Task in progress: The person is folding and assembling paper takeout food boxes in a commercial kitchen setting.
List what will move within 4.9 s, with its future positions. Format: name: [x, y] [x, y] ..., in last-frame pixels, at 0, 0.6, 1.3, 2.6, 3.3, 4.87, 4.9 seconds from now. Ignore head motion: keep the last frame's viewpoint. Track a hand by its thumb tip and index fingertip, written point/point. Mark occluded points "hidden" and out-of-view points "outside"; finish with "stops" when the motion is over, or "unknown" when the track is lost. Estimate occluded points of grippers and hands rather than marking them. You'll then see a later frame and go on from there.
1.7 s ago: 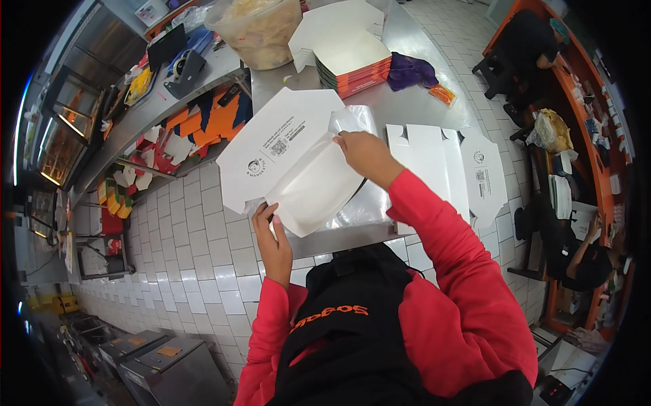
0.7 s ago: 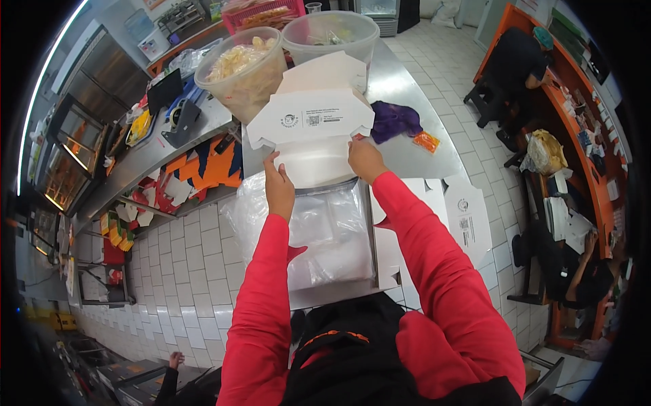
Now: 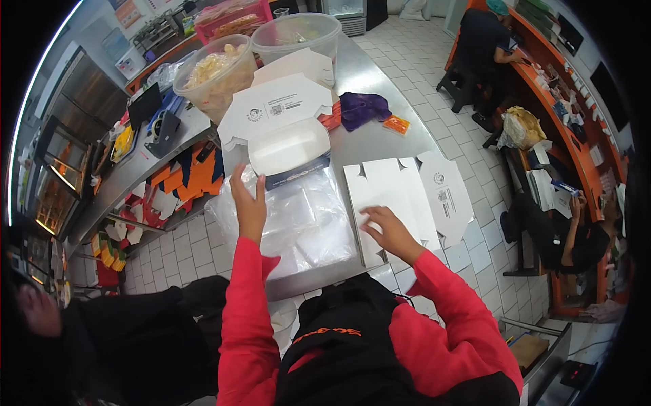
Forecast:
blue and white paper takeout box: [405, 203] [408, 202] [452, 259] [445, 343] [423, 289] [466, 303] [465, 305]
left hand: [261, 178]/[244, 167] [318, 282]/[327, 264] [405, 274]/[392, 275] [410, 349]/[384, 343] [372, 330]/[358, 310] [402, 329]/[393, 326] [403, 328]/[393, 329]
right hand: [366, 228]/[368, 222] [415, 239]/[411, 234] [445, 254]/[442, 248] [445, 322]/[440, 309] [445, 274]/[437, 225] [458, 284]/[463, 280] [456, 288]/[462, 282]

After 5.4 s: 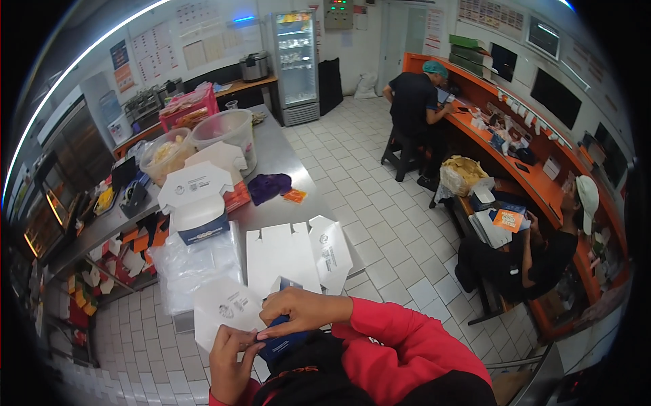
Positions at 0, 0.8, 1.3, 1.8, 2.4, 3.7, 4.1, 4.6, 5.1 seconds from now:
nested stack of blue and white takeout boxes: [197, 203] [197, 203] [197, 203] [204, 216] [185, 267] hidden hidden hidden hidden
blue and white paper takeout box: [254, 320] [189, 300] [196, 234] [271, 213] [195, 242] [185, 241] [182, 237] [193, 237] [190, 207]
left hand: [258, 346]/[252, 338] [182, 298]/[191, 296] [177, 251]/[178, 235] [205, 259]/[204, 253] [218, 295]/[209, 289] [203, 292]/[196, 284] [195, 290]/[190, 277] [193, 282]/[191, 272] [179, 233]/[177, 224]
right hand: [266, 340]/[284, 327] [225, 297]/[206, 289] [270, 237]/[284, 218] [268, 217]/[269, 209] [229, 224]/[222, 213] [203, 289]/[198, 281] [194, 259]/[202, 251] [229, 223]/[237, 230] [219, 207]/[222, 213]

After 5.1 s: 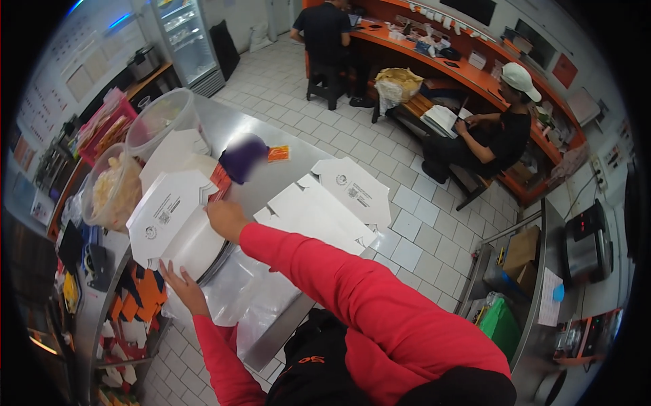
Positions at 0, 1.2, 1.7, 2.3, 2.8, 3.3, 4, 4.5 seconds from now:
blue and white paper takeout box: [183, 228] [184, 213] stops
blue and white paper takeout box: [323, 211] [331, 216] [366, 225] [430, 202] [434, 186] [422, 190] [428, 195] [410, 191]
left hand: [178, 269]/[167, 261] [261, 275]/[248, 256] [303, 287]/[301, 275] [337, 255]/[326, 255] [350, 250]/[339, 244] [394, 234]/[377, 222] [402, 231]/[384, 218] [338, 235]/[288, 231]
right hand: [206, 210]/[211, 215] [337, 260]/[331, 255] [322, 239]/[322, 237] [346, 233]/[345, 232] [398, 211]/[393, 201] [402, 211]/[400, 201] [411, 216]/[398, 188] [411, 199]/[400, 156]

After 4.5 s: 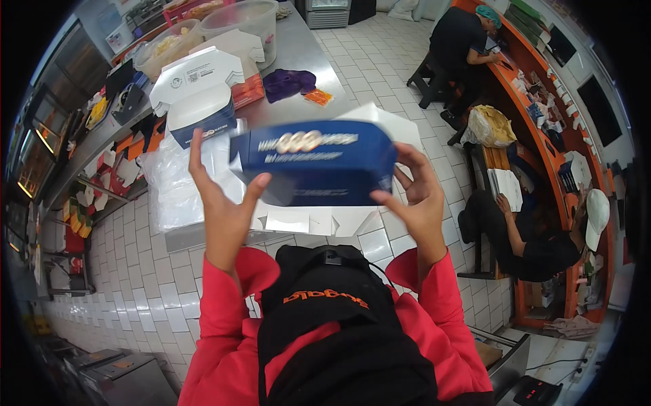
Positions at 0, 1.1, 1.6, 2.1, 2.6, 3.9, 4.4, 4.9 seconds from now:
nested stack of blue and white takeout boxes: [203, 128] [203, 128] [203, 128] [203, 128] [203, 128] [198, 122] [188, 132] hidden
blue and white paper takeout box: [199, 94] [199, 94] [199, 94] [199, 94] [199, 94] [181, 94] [176, 116] hidden
blue and white paper takeout box: [315, 162] [294, 231] [313, 216] [295, 209] [279, 175] [227, 69] [200, 90] [204, 94]
left hand: [260, 172]/[216, 137] [306, 235]/[309, 235] [279, 251]/[286, 227] [304, 236]/[298, 221] [238, 182]/[246, 189] [191, 143]/[189, 127] [200, 150]/[193, 140] [195, 151]/[186, 138]
right hand: [370, 200]/[391, 150] [327, 226]/[337, 217] [349, 199]/[367, 215] [320, 228]/[347, 222] [254, 263]/[260, 245] [244, 83]/[256, 68] [191, 113]/[206, 106] [188, 129]/[194, 126]

